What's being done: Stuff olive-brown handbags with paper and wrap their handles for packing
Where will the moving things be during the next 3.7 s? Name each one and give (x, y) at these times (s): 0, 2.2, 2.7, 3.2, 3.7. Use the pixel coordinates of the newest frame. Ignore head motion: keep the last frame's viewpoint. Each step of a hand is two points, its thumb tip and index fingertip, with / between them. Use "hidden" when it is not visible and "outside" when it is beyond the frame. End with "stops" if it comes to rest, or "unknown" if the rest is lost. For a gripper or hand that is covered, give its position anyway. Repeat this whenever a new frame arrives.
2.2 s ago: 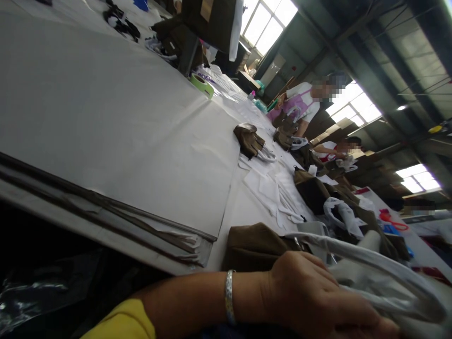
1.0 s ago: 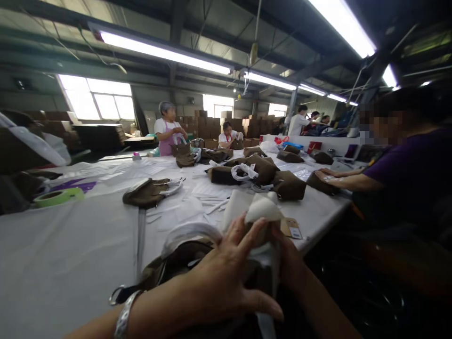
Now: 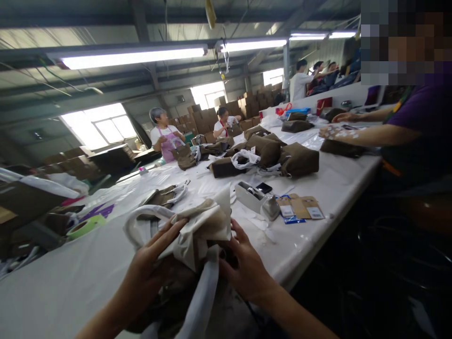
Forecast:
olive-brown handbag with white-wrapped handles: (180, 297) (197, 256) (193, 246) (188, 271) (187, 275)
right hand: (218, 260)/(215, 230) (216, 249)/(213, 234) (211, 228)/(208, 217) (224, 217)/(224, 210) (224, 215)/(223, 209)

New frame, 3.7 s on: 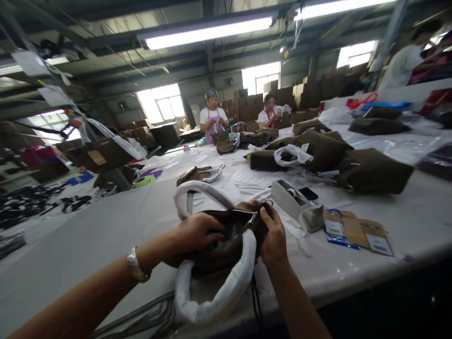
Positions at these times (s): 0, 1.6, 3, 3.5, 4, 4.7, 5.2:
olive-brown handbag with white-wrapped handles: (215, 247) (218, 241) (221, 247) (232, 243) (218, 259) (200, 284) (195, 288)
left hand: (225, 235)/(231, 233) (162, 224)/(168, 224) unknown
right hand: (261, 206)/(260, 201) (274, 201)/(266, 195) (247, 229)/(241, 212) (260, 218)/(256, 206) unknown

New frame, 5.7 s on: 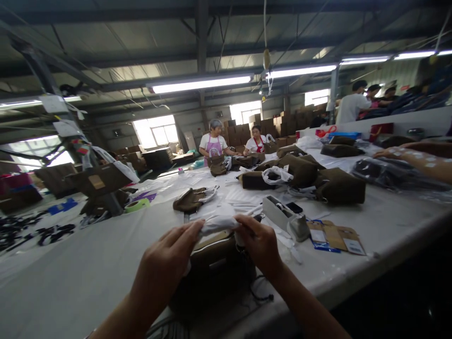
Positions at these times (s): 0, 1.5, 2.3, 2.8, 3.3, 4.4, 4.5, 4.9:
olive-brown handbag with white-wrapped handles: (212, 278) hidden (215, 263) (213, 265) (207, 283) (204, 309) (203, 313) (197, 329)
white serrated plastic tie strip: hidden hidden hidden (252, 217) (229, 249) (224, 232) (225, 230) (224, 222)
right hand: (235, 225)/(231, 219) (267, 220)/(261, 225) (254, 223)/(257, 221) (263, 225)/(259, 228) (242, 256)/(229, 253) (219, 241)/(217, 249) (220, 246)/(223, 250) (233, 249)/(218, 233)

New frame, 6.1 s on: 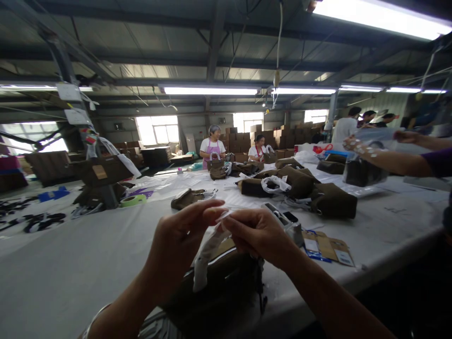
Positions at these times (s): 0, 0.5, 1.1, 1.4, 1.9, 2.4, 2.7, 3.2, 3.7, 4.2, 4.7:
olive-brown handbag with white-wrapped handles: (215, 298) (214, 300) (220, 285) (222, 283) (217, 260) (210, 263) (207, 264) stops
white serrated plastic tie strip: (223, 216) (225, 213) (227, 233) stops
left hand: (219, 215)/(224, 207) (224, 212)/(220, 189) (219, 208)/(221, 198) (228, 225)/(226, 216) (217, 217)/(224, 201) (242, 259)/(244, 245) (241, 263)/(246, 252) (248, 277)/(254, 259) (248, 277)/(248, 291) (240, 262)/(237, 251) (242, 262)/(240, 250)
right hand: (223, 220)/(222, 234) (227, 216)/(228, 207) (252, 241)/(244, 230) (258, 236)/(255, 223) (257, 266)/(255, 254) (285, 259)/(276, 250) (280, 263)/(274, 262) (263, 278)/(259, 279) (282, 270)/(283, 252) (256, 265)/(252, 265) (258, 268)/(255, 270)

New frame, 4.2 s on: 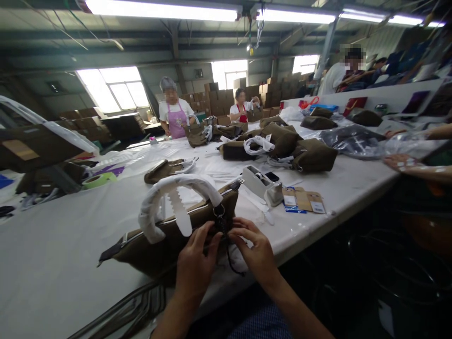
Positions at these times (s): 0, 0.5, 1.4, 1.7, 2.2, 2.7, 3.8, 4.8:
left hand: (216, 234)/(213, 223) (219, 233)/(216, 221) (221, 235)/(217, 220) (221, 234)/(218, 220) (212, 229)/(214, 220) (209, 228)/(214, 219) (220, 225)/(222, 222) (229, 235)/(231, 236)
right hand: (233, 234)/(230, 234) (235, 236)/(233, 238) (247, 223)/(240, 218) (244, 224)/(236, 219) (234, 218)/(227, 216) (230, 217)/(224, 215) (246, 226)/(244, 222) (231, 236)/(234, 235)

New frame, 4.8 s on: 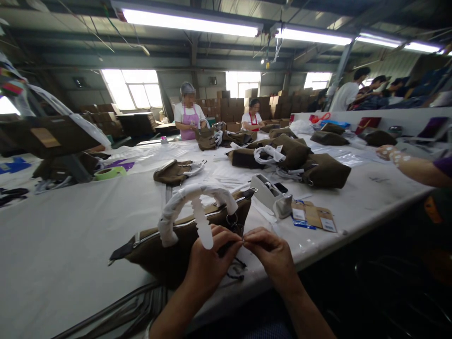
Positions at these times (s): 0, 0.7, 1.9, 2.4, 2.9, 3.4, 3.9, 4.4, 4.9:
translucent white tissue sheet: hidden hidden (230, 192) (270, 201) (265, 237) (256, 298) (247, 299) (243, 242) (246, 282)
left hand: (241, 242)/(243, 244) (221, 245)/(220, 233) unknown
right hand: (243, 244)/(245, 244) (240, 239)/(243, 230) (228, 176)/(230, 173) (277, 201)/(282, 194) unknown

